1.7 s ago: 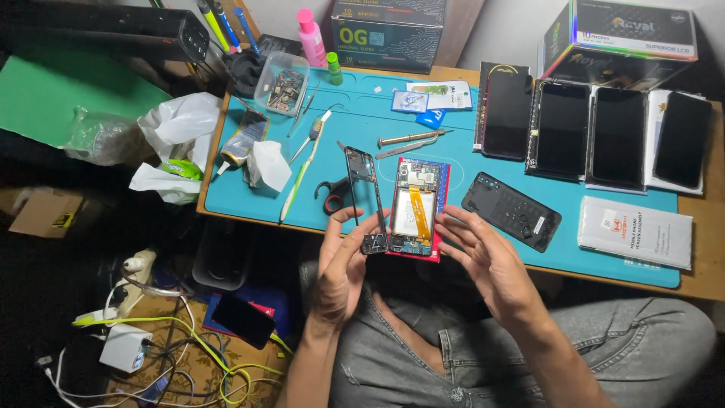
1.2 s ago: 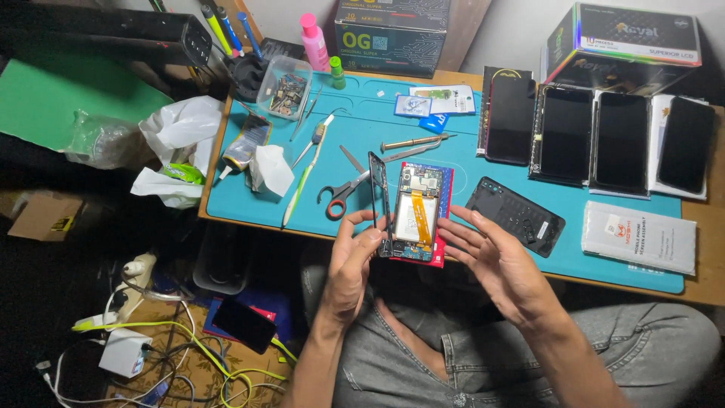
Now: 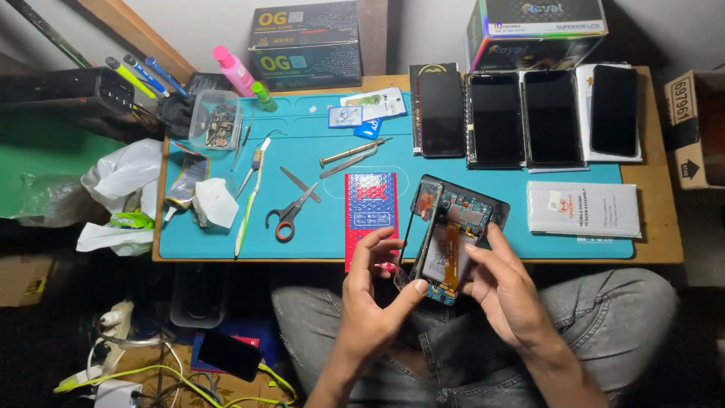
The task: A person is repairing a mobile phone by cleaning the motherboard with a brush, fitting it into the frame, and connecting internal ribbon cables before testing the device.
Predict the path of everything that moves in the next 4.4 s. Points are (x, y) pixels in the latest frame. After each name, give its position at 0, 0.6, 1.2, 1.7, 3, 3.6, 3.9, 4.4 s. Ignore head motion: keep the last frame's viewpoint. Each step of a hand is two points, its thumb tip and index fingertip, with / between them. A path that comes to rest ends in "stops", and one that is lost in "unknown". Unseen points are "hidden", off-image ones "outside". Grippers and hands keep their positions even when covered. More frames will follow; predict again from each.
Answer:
black plastic phone midframe: (417, 236) (448, 243) (450, 244) (456, 246) (466, 236) (465, 241) (445, 274) (447, 279)
smartphone body with exposed battery and orange ribbon cable: (453, 244) (452, 242) (452, 243) (457, 245) (465, 236) (464, 241) (445, 274) (447, 279)
left hand: (421, 289)/(393, 231) (447, 291)/(422, 231) (449, 290)/(424, 232) (454, 295)/(431, 238) (435, 278)/(444, 278) (415, 254)/(422, 258) (428, 207)/(432, 221) (434, 212)/(435, 230)
right hand: (472, 253)/(458, 211) (493, 235)/(457, 219) (485, 237)/(459, 221) (483, 231)/(462, 223) (500, 216)/(476, 204) (497, 210)/(480, 210) (457, 235)/(441, 238) (458, 240)/(440, 241)

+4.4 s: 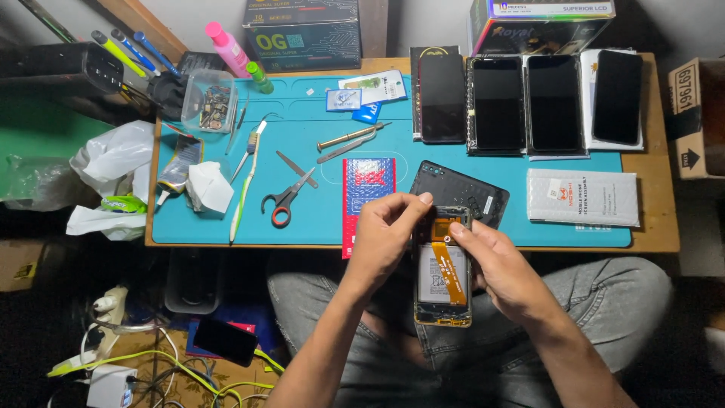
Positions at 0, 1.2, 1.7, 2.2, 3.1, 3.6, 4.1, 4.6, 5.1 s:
black plastic phone midframe: (444, 266) (444, 267) (448, 258) (448, 258) (447, 260) (448, 258) (454, 224) (459, 212) (459, 211)
smartphone body with exposed battery and orange ribbon cable: (444, 266) (444, 267) (448, 258) (448, 258) (447, 260) (448, 258) (454, 224) (459, 212) (459, 211)
left hand: (432, 199)/(433, 217) (420, 206)/(422, 216) (435, 227)/(435, 236) (439, 230)/(436, 234) (428, 233)/(419, 199) (432, 231)/(424, 200) (439, 258)/(438, 258) (443, 266)/(447, 254) (458, 251)/(447, 253)
right hand: (456, 227)/(438, 228) (457, 230)/(437, 233) (461, 221)/(441, 213) (464, 222)/(444, 220) (443, 232)/(442, 206) (443, 231)/(443, 210) (485, 212)/(477, 186) (490, 212)/(483, 182) (493, 208)/(498, 183)

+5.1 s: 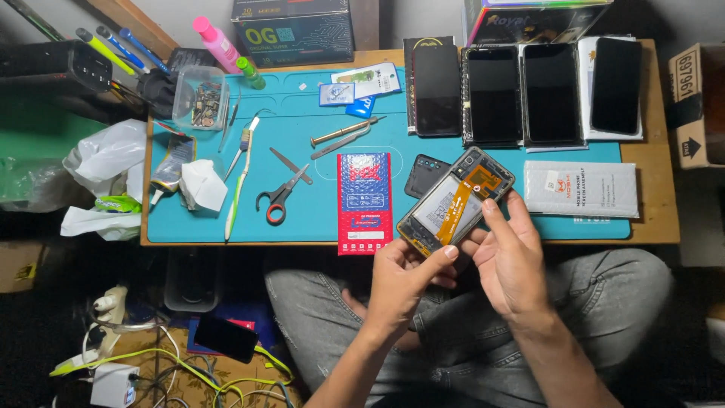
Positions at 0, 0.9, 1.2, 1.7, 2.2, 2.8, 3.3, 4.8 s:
black plastic phone midframe: (457, 205) (445, 219) (442, 216) (444, 219) (446, 226) (454, 216) (448, 213) (437, 203)
smartphone body with exposed battery and orange ribbon cable: (457, 205) (446, 227) (442, 225) (444, 228) (444, 235) (452, 224) (445, 227) (441, 215)
left hand: (455, 246)/(444, 247) (424, 236)/(419, 203) (427, 224)/(429, 212) (434, 226)/(439, 218) (436, 234)/(440, 224) (440, 226)/(439, 196) (433, 217)/(434, 200) (433, 222)/(426, 187)
right hand: (491, 202)/(496, 176) (456, 226)/(464, 207) (458, 223)/(466, 206) (449, 228)/(457, 213) (444, 240)/(450, 222) (436, 239)/(456, 205) (449, 225)/(459, 203) (434, 232)/(451, 180)

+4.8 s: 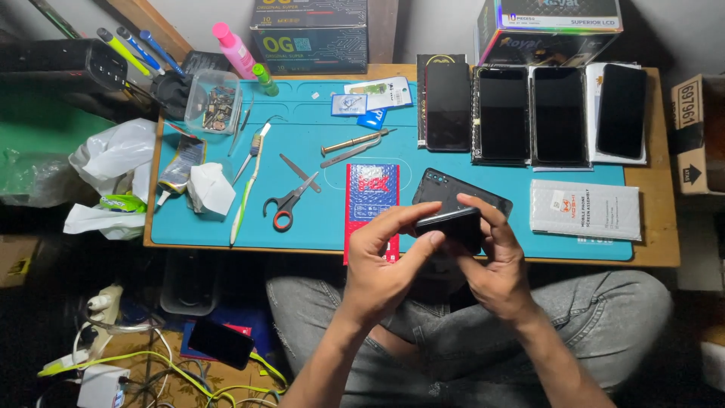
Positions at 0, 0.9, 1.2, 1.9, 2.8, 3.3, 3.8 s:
black plastic phone midframe: (447, 219) (456, 230) (447, 235) (447, 239) (454, 229) (461, 234) (446, 221)
smartphone body with exposed battery and orange ribbon cable: (451, 230) (456, 237) (447, 244) (446, 250) (454, 239) (460, 240) (446, 221)
left hand: (445, 238)/(440, 203) (410, 235)/(408, 214) (433, 241)/(431, 227) (437, 246)/(437, 234) (418, 240)/(413, 226) (450, 238)/(452, 222) (452, 269)/(465, 255)
right hand: (442, 246)/(462, 196) (464, 244)/(477, 224) (455, 247)/(470, 226) (450, 249)/(464, 236) (472, 244)/(489, 213) (444, 251)/(452, 227) (496, 209)/(442, 209)

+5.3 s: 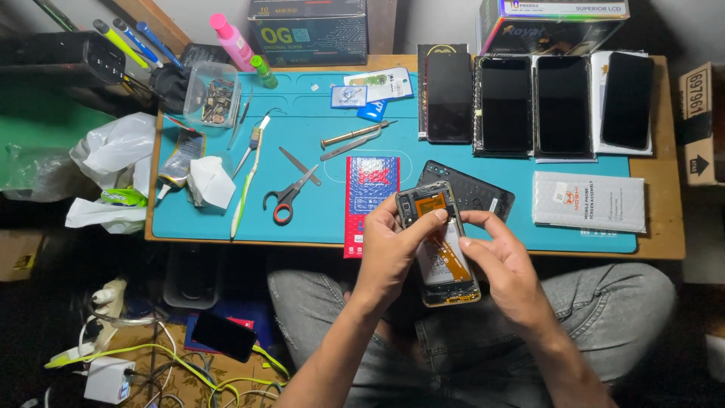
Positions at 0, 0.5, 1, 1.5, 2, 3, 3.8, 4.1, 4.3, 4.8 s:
black plastic phone midframe: (438, 244) (442, 243) (446, 247) (447, 246) (446, 244) (445, 250) (461, 235) (458, 240) (463, 237) hidden
smartphone body with exposed battery and orange ribbon cable: (438, 244) (442, 243) (446, 247) (447, 246) (446, 244) (445, 250) (461, 235) (458, 240) (463, 237) (473, 227)
left hand: (447, 216)/(435, 201) (439, 210)/(426, 192) (446, 218)/(428, 192) (441, 212)/(432, 195) (442, 204)/(424, 169) (433, 207)/(436, 210) (445, 240)/(442, 226) (438, 226)/(436, 214) (428, 212)/(443, 204) (398, 206)/(412, 197)
right hand: (464, 241)/(453, 215) (470, 237)/(459, 216) (467, 235)/(454, 221) (469, 226)/(454, 219) (469, 230)/(458, 218) (453, 237)/(452, 221) (464, 235)/(474, 209) (463, 240)/(472, 214) (467, 230)/(478, 203) (505, 210)/(457, 211)

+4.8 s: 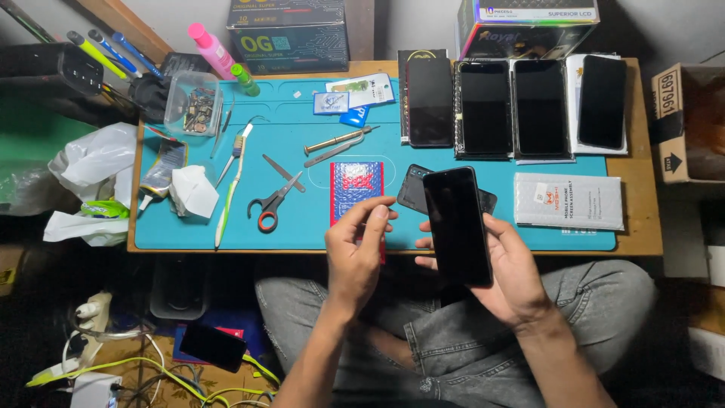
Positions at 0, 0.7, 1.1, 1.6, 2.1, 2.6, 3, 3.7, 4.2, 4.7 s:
smartphone body with exposed battery and orange ribbon cable: (458, 227) (462, 226) (464, 229) (466, 234) (480, 224) (517, 215) (484, 219) (479, 220) (508, 223) (537, 219)
gold precision screwdriver: (338, 141) (338, 141) (338, 141) (338, 141) (338, 141) (338, 141) (338, 141) (338, 141) (339, 130) (380, 163)
left hand: (382, 209)/(396, 199) (361, 199)/(364, 199) (363, 201)/(364, 198) (363, 200)/(365, 198) (364, 200)/(366, 197) (350, 204)/(352, 200) (250, 199)/(248, 193) (303, 157)/(303, 144) (318, 143)/(327, 130) (368, 184)/(381, 162)
right hand: (488, 210)/(441, 212) (506, 204)/(443, 203) (505, 200)/(449, 204) (512, 198)/(445, 197) (521, 197)/(467, 193) (554, 204)/(507, 177) (518, 209)/(470, 191) (510, 212)/(464, 190) (542, 213)/(497, 186) (574, 213)/(525, 184)

